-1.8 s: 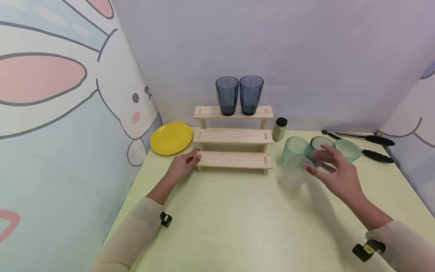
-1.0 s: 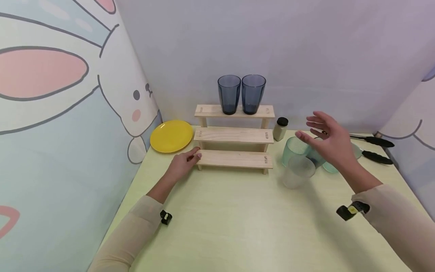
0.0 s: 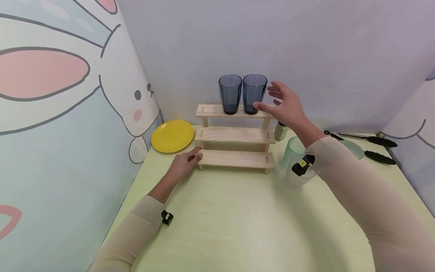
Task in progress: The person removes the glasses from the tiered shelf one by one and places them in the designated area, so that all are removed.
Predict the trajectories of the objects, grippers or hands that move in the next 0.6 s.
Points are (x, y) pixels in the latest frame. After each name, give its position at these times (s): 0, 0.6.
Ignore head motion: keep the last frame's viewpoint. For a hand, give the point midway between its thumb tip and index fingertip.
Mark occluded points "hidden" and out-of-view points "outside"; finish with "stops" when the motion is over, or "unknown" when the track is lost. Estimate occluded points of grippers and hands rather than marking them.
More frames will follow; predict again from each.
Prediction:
right hand: (265, 90) (253, 80)

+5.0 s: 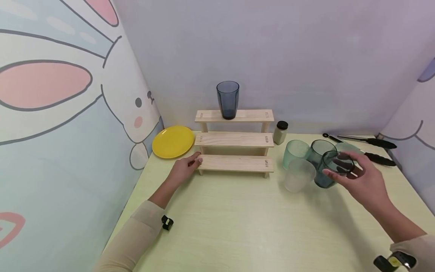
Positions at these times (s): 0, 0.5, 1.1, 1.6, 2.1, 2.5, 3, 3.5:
dark blue glass: (332, 169) (329, 174) (327, 175) (326, 176) (326, 176) (326, 176) (326, 176) hidden
right hand: (338, 164) (334, 171) (333, 171) (337, 163) (335, 136) (311, 114) (271, 99) (243, 91)

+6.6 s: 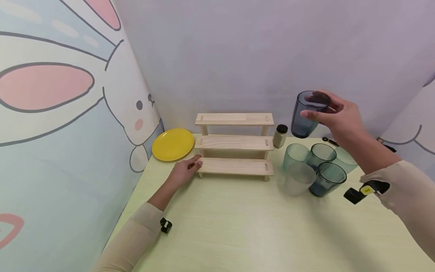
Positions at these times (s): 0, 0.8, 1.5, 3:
dark blue glass: (309, 114) (338, 135) (365, 154) (357, 182)
right hand: (310, 103) (341, 126) (368, 147) (365, 177)

